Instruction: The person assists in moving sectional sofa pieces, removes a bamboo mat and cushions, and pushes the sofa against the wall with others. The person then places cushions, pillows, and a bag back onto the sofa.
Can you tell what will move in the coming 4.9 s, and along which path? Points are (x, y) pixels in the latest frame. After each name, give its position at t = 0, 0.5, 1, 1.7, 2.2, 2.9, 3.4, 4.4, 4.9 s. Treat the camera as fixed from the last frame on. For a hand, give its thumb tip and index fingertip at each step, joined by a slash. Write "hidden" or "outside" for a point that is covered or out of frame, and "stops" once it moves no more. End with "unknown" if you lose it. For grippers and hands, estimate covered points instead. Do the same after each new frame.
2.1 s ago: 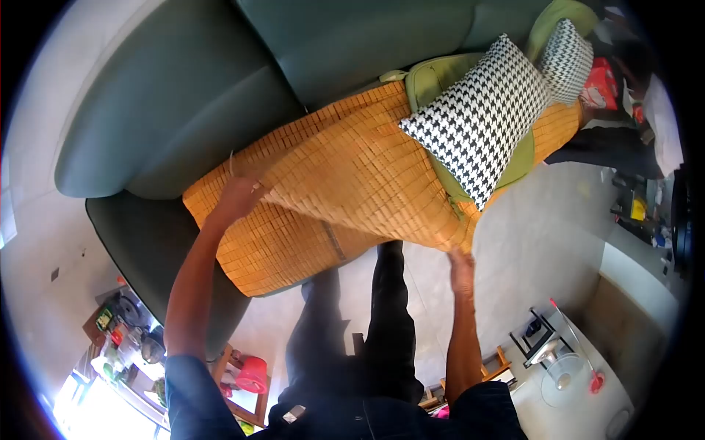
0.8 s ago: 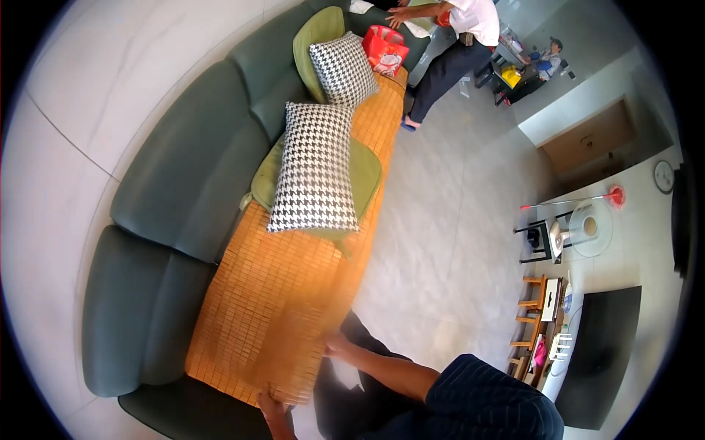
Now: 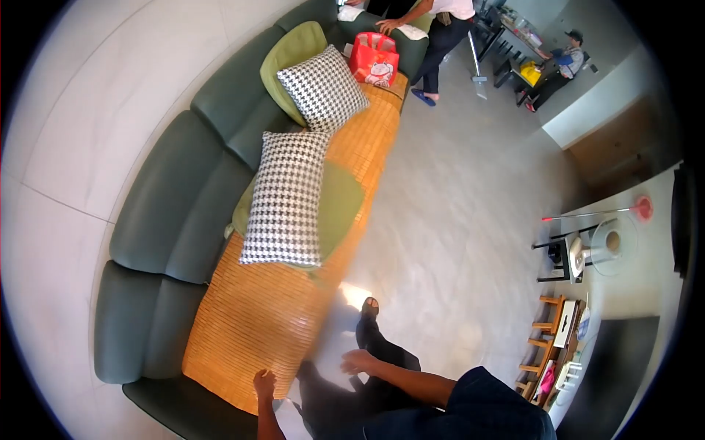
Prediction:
left hand: (272, 371)/(267, 369) (360, 307)/(353, 306) (379, 229)/(374, 232) (426, 210)/(423, 214) (410, 131)/(411, 137) (431, 116)/(430, 121) (450, 103)/(452, 112) (455, 117)/(454, 124) (457, 112)/(457, 119)
right hand: (345, 354)/(342, 357) (452, 266)/(447, 268) (479, 228)/(475, 231) (484, 146)/(482, 149) (465, 114)/(464, 118) (437, 80)/(437, 83) (437, 81)/(438, 83) (382, 47)/(383, 51) (386, 50)/(383, 51)

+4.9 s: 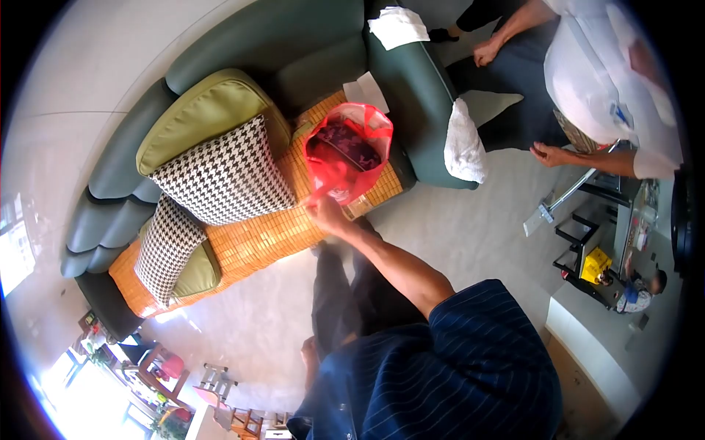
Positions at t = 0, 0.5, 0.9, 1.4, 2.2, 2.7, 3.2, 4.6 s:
red tote bag: (348, 153) (348, 153) (348, 152) (349, 153) (365, 107) (372, 111) stops
left hand: (314, 338)/(314, 336) (313, 329)/(313, 329) (314, 331)/(315, 330) (317, 332)/(318, 331) (315, 328)/(316, 328) (317, 331)/(317, 329) (302, 337)/(305, 335) (333, 334)/(331, 336)
right hand: (307, 207)/(304, 202) (313, 224)/(315, 222) (360, 159)/(360, 158) (382, 141)/(382, 139) (387, 99)/(387, 97) (405, 133)/(412, 113) (407, 320)/(412, 314) (424, 308)/(426, 303)

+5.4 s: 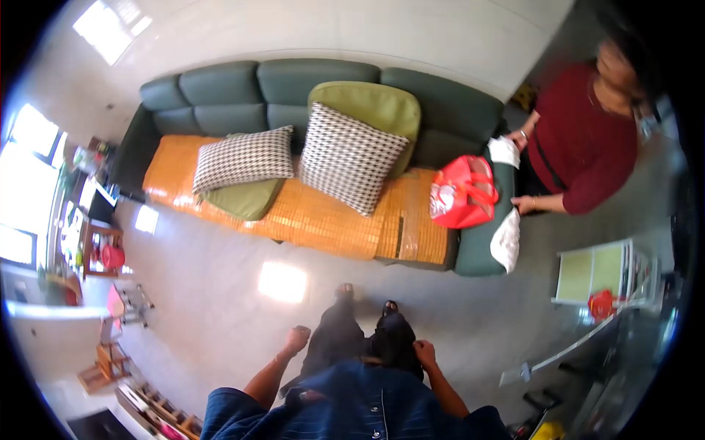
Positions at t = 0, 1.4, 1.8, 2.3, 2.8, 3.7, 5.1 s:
left hand: (309, 333)/(310, 336) (344, 389)/(345, 389) (302, 371)/(305, 370) (264, 366)/(270, 368) (257, 367)/(263, 366) (201, 372)/(207, 371) (146, 362)/(150, 363)
right hand: (413, 343)/(416, 342) (406, 292)/(406, 288) (383, 298)/(383, 298) (319, 287)/(321, 288) (262, 244)/(266, 242) (226, 306)/(232, 302) (127, 300)/(131, 299)

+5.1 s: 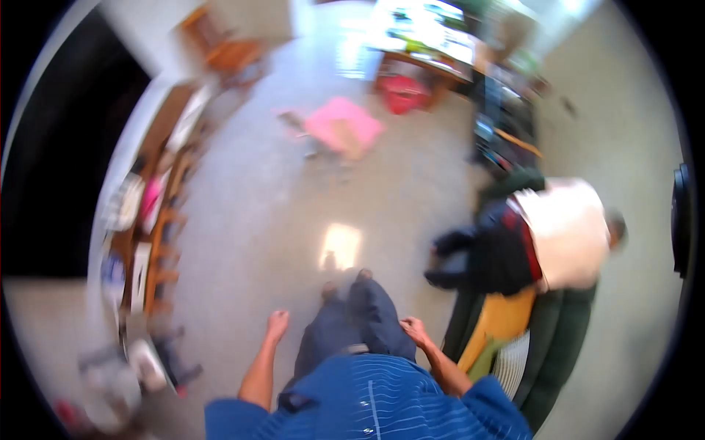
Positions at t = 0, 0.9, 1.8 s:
left hand: (289, 313)/(287, 313) (306, 264)/(306, 267) (425, 130)/(419, 133)
right hand: (400, 322)/(400, 322) (429, 214)/(428, 216) (468, 192)/(463, 195)

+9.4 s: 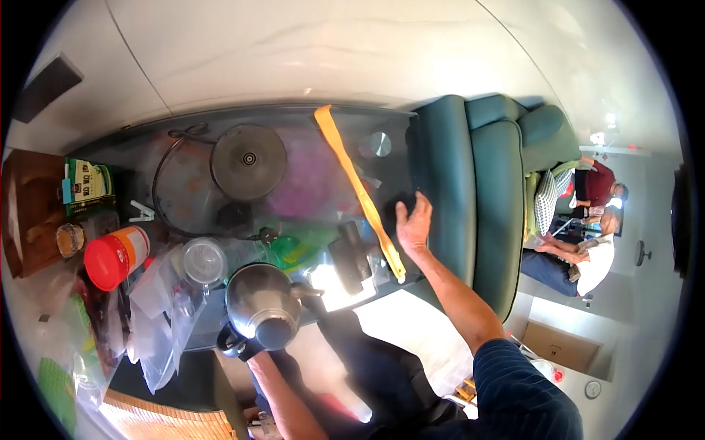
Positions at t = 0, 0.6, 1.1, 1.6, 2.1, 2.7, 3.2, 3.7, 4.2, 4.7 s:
right hand: (402, 206)/(420, 194) (421, 228)/(424, 237) (407, 349)/(415, 339) outside/(388, 439) (453, 423)/(444, 423) (450, 413)/(443, 413) (487, 396)/(479, 397) (505, 380)/(501, 382) (529, 338)/(522, 339) (527, 338)/(524, 340)

